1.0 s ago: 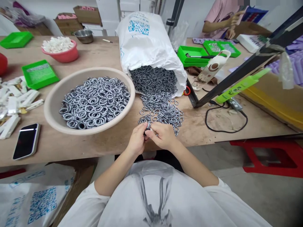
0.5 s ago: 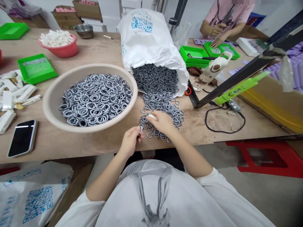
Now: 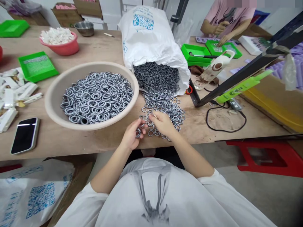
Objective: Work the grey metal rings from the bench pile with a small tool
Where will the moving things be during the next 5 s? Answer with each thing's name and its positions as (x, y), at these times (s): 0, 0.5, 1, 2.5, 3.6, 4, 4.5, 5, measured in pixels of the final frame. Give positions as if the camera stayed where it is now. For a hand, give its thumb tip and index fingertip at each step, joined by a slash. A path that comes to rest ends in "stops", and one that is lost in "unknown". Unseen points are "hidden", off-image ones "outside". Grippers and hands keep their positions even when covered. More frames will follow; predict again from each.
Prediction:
small white-handled blade tool: (154, 116) (162, 120) (157, 125) (164, 112) (157, 126) (152, 116) (154, 118) (156, 119)
first handful of grey metal rings: (139, 131) (151, 126) (151, 127) hidden hidden hidden hidden hidden
second handful of grey metal rings: hidden hidden hidden hidden (154, 124) (144, 127) (144, 129) (150, 122)
left hand: (143, 120)/(144, 123) (149, 118)/(150, 128) (153, 119)/(149, 131) (142, 108)/(141, 103) (158, 120)/(153, 129) (146, 124)/(147, 126) (146, 118)/(148, 125) (152, 115)/(150, 126)
right hand: (148, 114)/(151, 122) (152, 119)/(154, 124) (152, 126)/(155, 129) (156, 112)/(155, 115) (154, 126)/(158, 133) (148, 118)/(151, 115) (146, 119)/(147, 120) (153, 120)/(152, 123)

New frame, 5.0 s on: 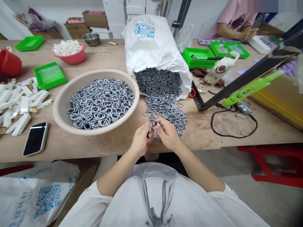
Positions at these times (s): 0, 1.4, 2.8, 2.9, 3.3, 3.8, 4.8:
small white-handled blade tool: (156, 124) (159, 122) (148, 122) (147, 122) (155, 128) (156, 129) (154, 139)
second handful of grey metal rings: (150, 127) (148, 133) (136, 138) (133, 138) (146, 136) (150, 135) (152, 138)
left hand: (151, 121)/(150, 131) (150, 124)/(151, 129) (139, 131)/(142, 131) (137, 132)/(140, 131) (148, 127)/(151, 136) (153, 130)/(152, 133) (154, 138)/(150, 146)
right hand: (153, 126)/(152, 128) (151, 124)/(155, 125) (146, 125)/(147, 122) (146, 124)/(147, 123) (147, 127)/(149, 133) (150, 130)/(147, 131) (154, 138)/(161, 145)

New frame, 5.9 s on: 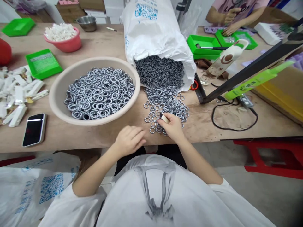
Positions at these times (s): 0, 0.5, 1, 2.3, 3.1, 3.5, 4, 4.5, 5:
small white-handled blade tool: (164, 118) (164, 121) (170, 132) (166, 125) (161, 124) (156, 130) (146, 119) (153, 122) (152, 128)
third handful of grey metal rings: hidden hidden hidden (161, 124) (152, 127) (153, 129) (144, 134) (145, 124) (147, 127)
left hand: (140, 138)/(145, 128) (122, 134)/(131, 126) unknown
right hand: (157, 120)/(158, 120) (157, 124)/(160, 125) (162, 135)/(165, 134) (160, 126)/(158, 124) (156, 125)/(157, 131) (152, 132)/(159, 138) (146, 122)/(148, 120) (145, 123)/(146, 122) (148, 131)/(157, 134)

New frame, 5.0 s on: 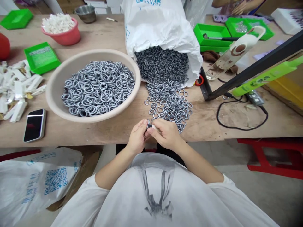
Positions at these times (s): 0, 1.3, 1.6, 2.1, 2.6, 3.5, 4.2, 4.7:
small white-handled blade tool: (152, 126) (157, 117) (156, 120) (152, 125) (154, 109) (159, 117) (158, 120) (162, 120)
third handful of grey metal rings: (147, 125) (145, 130) (149, 132) (148, 126) (145, 132) (153, 124) (151, 131) (151, 130)
left hand: (149, 120)/(145, 130) (146, 118)/(150, 126) (155, 121)/(151, 128) (151, 119)/(147, 128) (149, 126)/(148, 135) (154, 116)/(155, 126) (157, 120)/(153, 126) (154, 121)/(150, 132)
right hand: (148, 129)/(157, 133) (149, 116)/(149, 120) (149, 122)/(150, 121) (149, 127)/(156, 134) (150, 112)/(155, 111) (154, 116)/(155, 122) (153, 122)/(152, 119) (157, 123)/(157, 127)

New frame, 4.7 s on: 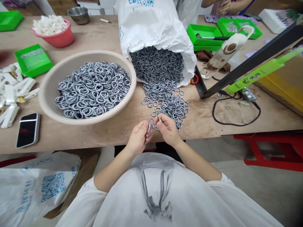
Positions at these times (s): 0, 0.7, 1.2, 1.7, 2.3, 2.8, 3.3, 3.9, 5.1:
small white-handled blade tool: (160, 119) (161, 111) (150, 111) (151, 121) (155, 126) (152, 129) (153, 130) (148, 119) (157, 125)
third handful of grey metal rings: (148, 129) (152, 134) (135, 130) (142, 128) (149, 129) (147, 131) (148, 131) (133, 130) (147, 128)
left hand: (151, 120)/(148, 132) (153, 127)/(150, 137) (139, 121)/(140, 123) (147, 118)/(145, 125) (151, 122)/(150, 130) (149, 123)/(146, 131) (150, 128)/(148, 136) (136, 123)/(139, 122) (151, 122)/(147, 130)
right hand: (154, 122)/(155, 126) (155, 114)/(160, 120) (149, 112)/(153, 111) (146, 120)/(146, 121) (147, 130)/(147, 123) (149, 132)/(157, 134) (150, 130)/(159, 135) (147, 119)/(150, 119) (152, 125)/(157, 131)

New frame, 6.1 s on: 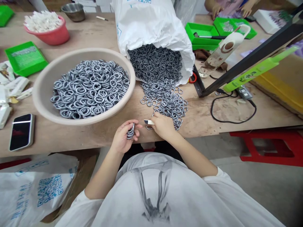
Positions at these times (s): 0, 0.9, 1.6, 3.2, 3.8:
small white-handled blade tool: (149, 122) (153, 124) (155, 114) hidden (169, 98)
third handful of grey metal rings: (130, 132) (145, 131) (150, 134) hidden hidden
loose pile of grey metal rings: (164, 99) (164, 99) (164, 99) (163, 102) (161, 107)
left hand: (135, 124)/(137, 123) (147, 120)/(146, 129) (150, 125)/(147, 136) (157, 69)/(152, 69) (145, 105)/(145, 98)
right hand: (151, 122)/(152, 123) (145, 124)/(146, 121) (152, 117)/(160, 125) unknown

